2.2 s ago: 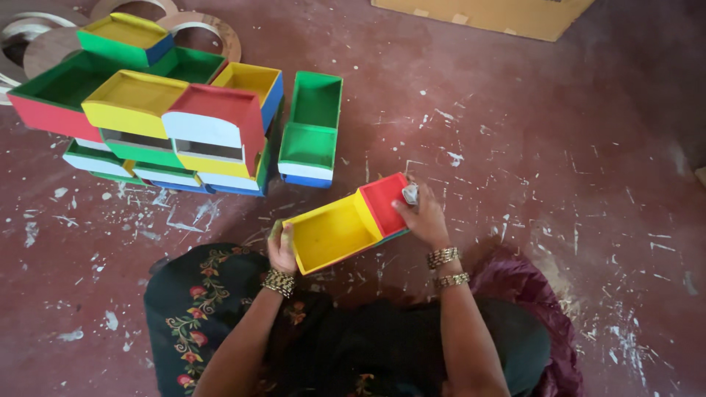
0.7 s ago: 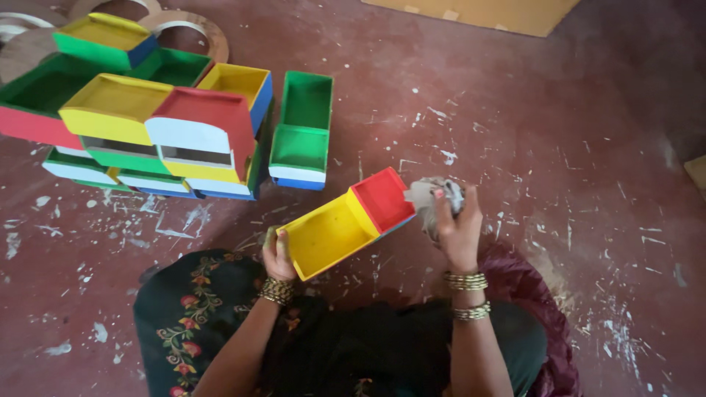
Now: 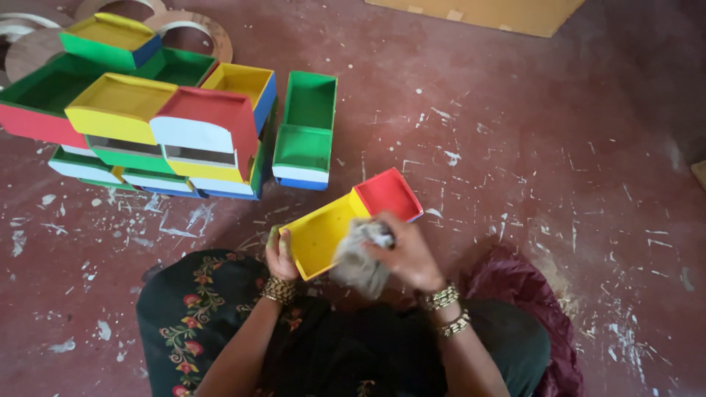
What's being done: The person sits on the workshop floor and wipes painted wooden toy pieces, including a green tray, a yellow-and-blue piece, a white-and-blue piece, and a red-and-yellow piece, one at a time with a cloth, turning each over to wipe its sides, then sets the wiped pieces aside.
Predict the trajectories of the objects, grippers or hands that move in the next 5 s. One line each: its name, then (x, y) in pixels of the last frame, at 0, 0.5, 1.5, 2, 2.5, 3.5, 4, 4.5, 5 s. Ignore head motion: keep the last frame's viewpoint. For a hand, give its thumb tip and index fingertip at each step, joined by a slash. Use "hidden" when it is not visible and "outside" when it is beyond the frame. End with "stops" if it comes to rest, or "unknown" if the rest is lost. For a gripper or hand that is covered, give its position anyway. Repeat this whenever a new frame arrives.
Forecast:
red-and-yellow wooden toy truck: (349, 222) (355, 218) (352, 223) (419, 258) (431, 265) (358, 233) (366, 235) (352, 231) (350, 226)
grey wiping cloth: (362, 254) (333, 216) (421, 187) hidden hidden hidden hidden (418, 221) (410, 191)
left hand: (284, 228)/(293, 227) (286, 225)/(295, 222) (303, 230)/(291, 214) (398, 359)/(416, 359) (392, 336)/(394, 315) (302, 234)/(301, 227) (342, 296)/(294, 228) (311, 254)/(295, 232) (300, 243)/(291, 229)
right hand: (361, 247)/(365, 229) (328, 244)/(321, 229) (429, 183)/(415, 183) (448, 206)/(418, 197) (479, 209)/(453, 186) (420, 208)/(410, 212) (428, 199)/(409, 199) (423, 202)/(416, 209) (385, 208)/(398, 189)

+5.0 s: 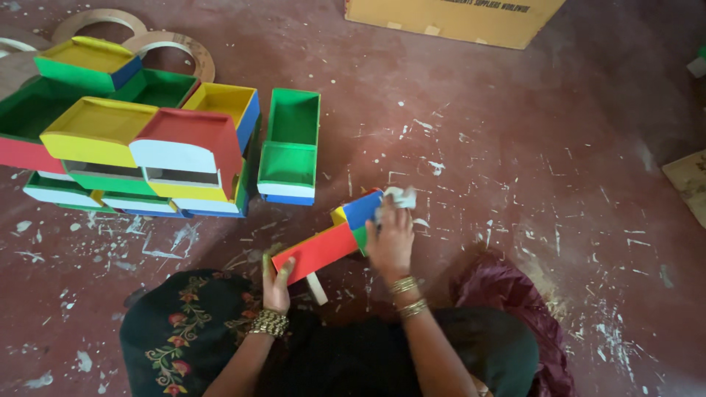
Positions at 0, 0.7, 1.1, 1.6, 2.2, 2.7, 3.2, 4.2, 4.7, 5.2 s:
red-and-yellow wooden toy truck: (340, 238) (343, 243) (352, 238) (343, 243) (343, 243) (349, 245) (351, 247) (353, 247) (347, 246) (349, 236)
grey wiping cloth: (397, 201) (437, 206) (315, 264) (393, 224) (387, 253) (418, 258) (397, 227) (413, 242) (382, 233) (315, 294)
left hand: (289, 258)/(280, 243) (297, 260)/(285, 243) (304, 268)/(284, 245) (292, 261)/(286, 243) (292, 261)/(287, 244) (301, 267)/(289, 245) (310, 273)/(292, 245) (311, 272)/(294, 245) (302, 265)/(292, 245) (288, 256)/(285, 244)
right hand: (373, 219)/(385, 199) (437, 210)/(442, 191) (330, 263)/(317, 253) (385, 232)/(394, 217) (398, 228)/(398, 227) (446, 217)/(446, 215) (385, 226)/(390, 210) (421, 217)/(418, 217) (385, 230)/(399, 204) (321, 298)/(314, 265)

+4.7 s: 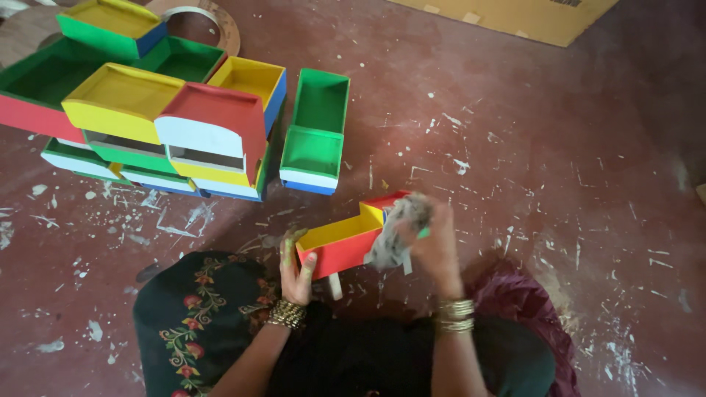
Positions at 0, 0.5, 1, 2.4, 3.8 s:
red-and-yellow wooden toy truck: (360, 238) (361, 227) (358, 227) (351, 216) (346, 221)
grey wiping cloth: (397, 229) (325, 285) (302, 270) (363, 247) (395, 215)
left hand: (313, 254)/(304, 232) (299, 242)/(296, 229) (294, 233)/(301, 227) (283, 223)/(305, 227) (278, 230)/(295, 232)
right hand: (401, 227)/(417, 201) (331, 290)/(326, 256) (308, 292)/(303, 258) (361, 258)/(360, 252) (394, 238)/(395, 214)

